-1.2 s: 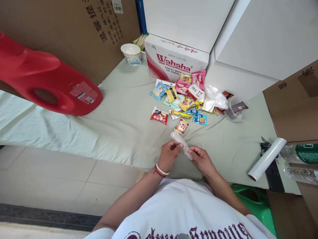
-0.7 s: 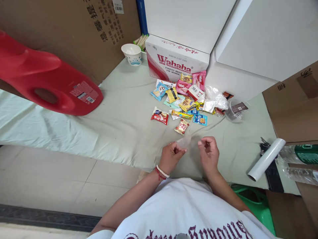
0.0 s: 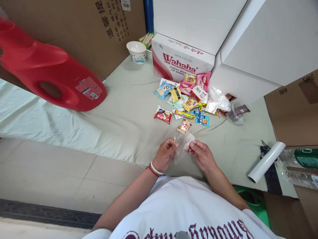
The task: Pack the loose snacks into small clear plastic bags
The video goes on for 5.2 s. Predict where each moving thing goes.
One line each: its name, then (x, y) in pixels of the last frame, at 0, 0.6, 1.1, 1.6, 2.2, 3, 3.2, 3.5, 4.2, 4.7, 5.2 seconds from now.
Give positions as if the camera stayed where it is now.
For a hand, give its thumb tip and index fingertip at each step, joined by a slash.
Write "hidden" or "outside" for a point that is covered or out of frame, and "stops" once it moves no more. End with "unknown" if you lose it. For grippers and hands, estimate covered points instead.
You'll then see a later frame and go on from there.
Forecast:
clear plastic bag: (184, 144) (184, 139) (185, 151) (188, 139) (196, 147) (199, 145) (196, 151) (202, 149) (203, 152) (193, 148) (178, 155)
left hand: (179, 144)/(173, 148) (170, 132)/(164, 136) (168, 128)/(165, 134) (169, 130)/(165, 131) (188, 140)/(183, 143) (194, 149)/(188, 145) (191, 154)/(188, 151) (182, 144)/(178, 142) (189, 142)/(187, 145) (190, 143)/(185, 146) (152, 136)/(150, 139)
right hand: (190, 144)/(189, 147) (210, 152)/(208, 154) (200, 139)/(199, 141) (198, 135)/(199, 137) (212, 131)/(212, 132) (193, 149)/(191, 148) (205, 142)/(203, 143) (220, 159)/(218, 159) (225, 162)/(226, 160) (196, 155)/(197, 148) (196, 140)/(196, 143)

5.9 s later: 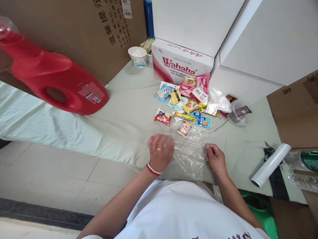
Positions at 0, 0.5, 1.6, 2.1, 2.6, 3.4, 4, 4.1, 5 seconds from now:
clear plastic bag: (190, 151) (190, 150) (187, 154) (187, 154) (187, 154) (186, 156) (186, 143) (186, 143) (179, 146)
yellow snack packet: (190, 106) (190, 106) (185, 99) (191, 102) (180, 147) (184, 148) (184, 148) (184, 148) (181, 147)
left hand: (173, 144)/(173, 138) (176, 158)/(176, 141) (174, 163)/(175, 146) (175, 163)/(173, 144) (171, 159)/(169, 143) (161, 173)/(169, 159) (167, 140)/(165, 143) (167, 139)/(165, 137) (162, 140)/(162, 131)
right hand: (206, 146)/(205, 148) (206, 117)/(204, 114) (187, 105)/(188, 94) (192, 109)/(195, 101) (183, 155)/(179, 141) (202, 178)/(196, 175) (198, 134)/(197, 130) (189, 132)/(189, 121) (187, 156)/(177, 153)

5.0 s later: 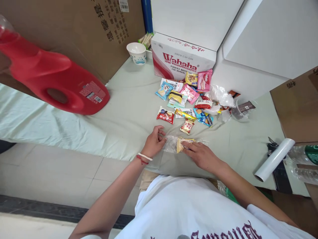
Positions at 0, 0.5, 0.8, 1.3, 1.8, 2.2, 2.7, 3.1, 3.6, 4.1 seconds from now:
clear plastic bag: (183, 144) (184, 144) (187, 144) (200, 143) (204, 147) (203, 143) (194, 139) (211, 138) (252, 110) (248, 110)
yellow snack packet: (184, 145) (184, 145) (185, 145) (197, 144) (199, 147) (201, 144) (193, 141) (211, 139) (251, 111) (248, 110)
left hand: (166, 138)/(165, 129) (163, 138)/(158, 149) (166, 142)/(164, 143) (191, 152)/(198, 144) (196, 152)/(200, 152) (197, 152)/(201, 152) (186, 141)/(185, 142) (201, 145)/(200, 148) (169, 150)/(169, 148) (170, 149)/(171, 149)
right hand: (191, 154)/(181, 151) (192, 154)/(180, 151) (192, 154)/(181, 151) (198, 150)/(191, 148) (205, 156)/(207, 146) (208, 146)/(204, 148) (191, 153)/(191, 141) (206, 144)/(209, 135) (257, 105)/(256, 108) (254, 111)/(253, 111)

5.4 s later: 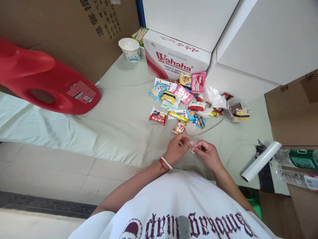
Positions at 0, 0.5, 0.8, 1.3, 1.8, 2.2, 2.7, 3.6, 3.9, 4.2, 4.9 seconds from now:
clear plastic bag: (191, 139) (188, 145) (186, 141) (172, 141) (180, 138) (181, 141) (179, 145) (173, 149) (174, 153) (171, 156) (180, 154)
left hand: (192, 142)/(189, 142) (191, 147)/(187, 149) (172, 142)/(170, 144) (179, 147)/(179, 147) (166, 139)/(164, 141) (165, 136)/(165, 139) (149, 132)/(146, 137) (152, 149)/(148, 138) (160, 157)/(173, 151) (155, 158)/(165, 147) (159, 153)/(163, 144)
right hand: (191, 149)/(195, 151) (193, 142)/(193, 144) (199, 143)/(199, 145) (185, 149)/(185, 144) (195, 140)/(195, 142) (196, 140)/(197, 141) (202, 141)/(204, 143) (202, 148)/(204, 149) (189, 155)/(186, 139) (188, 153)/(183, 152) (210, 128)/(215, 118)

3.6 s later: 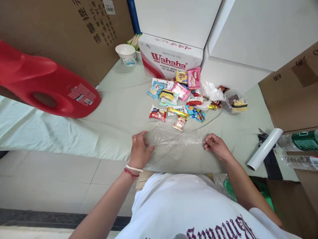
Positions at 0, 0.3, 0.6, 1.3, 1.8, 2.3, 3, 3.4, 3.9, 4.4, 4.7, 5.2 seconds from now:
clear plastic bag: (176, 144) (177, 147) (174, 150) (182, 147) stops
pink wafer packet: (181, 91) (181, 91) (181, 91) (181, 91) (181, 91) (181, 91) (193, 89) (189, 80) (199, 116) (192, 120) (188, 147) (182, 127)
pink wafer packet: (194, 78) (194, 78) (194, 78) (194, 78) (194, 78) (194, 78) (194, 78) (193, 73) (199, 112) (193, 118) (188, 145) (182, 125)
bunch of crumpled clear plastic bags: (211, 92) (211, 92) (211, 92) (211, 92) (216, 86) (211, 89) stops
left hand: (155, 145)/(150, 134) (163, 152)/(176, 145) (158, 154)/(168, 142) (162, 149)/(165, 140) (161, 149)/(165, 140) (161, 149)/(165, 140) (165, 152)/(166, 139) (167, 155)/(166, 138) (170, 167)/(167, 141) (168, 157)/(166, 140) (164, 148)/(164, 143) (170, 150)/(163, 133)
right hand: (205, 139)/(207, 141) (192, 147)/(187, 130) (191, 144)/(186, 144) (211, 119)/(214, 109) (223, 83)/(221, 85) (212, 99)/(210, 99) (195, 90)/(197, 91) (191, 82)/(193, 82) (201, 118)/(199, 113) (196, 123)/(196, 117) (194, 147)/(188, 143) (190, 132)/(185, 124)

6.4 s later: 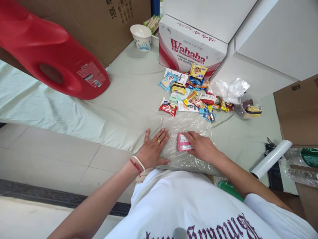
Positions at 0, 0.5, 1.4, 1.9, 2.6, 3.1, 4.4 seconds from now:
clear plastic bag: (186, 143) (186, 143) (191, 135) (188, 137) (199, 134) (199, 136) (194, 135)
pink wafer packet: (185, 141) (187, 141) (188, 139) (188, 139) (188, 134) (187, 136) (185, 135)
pink wafer packet: (185, 144) (188, 145) (188, 142) (188, 142) (189, 135) (189, 138) (186, 137)
left hand: (171, 161)/(171, 135) (162, 168)/(177, 159) (169, 138)/(165, 134) (169, 133)/(163, 123) (186, 137)/(186, 140) (188, 139)/(190, 139) (186, 131)/(183, 127)
right hand: (191, 149)/(185, 133) (198, 155)/(190, 142) (195, 123)/(193, 118) (188, 128)/(185, 130) (187, 151)/(181, 152) (204, 133)/(205, 134) (180, 153)/(192, 129)

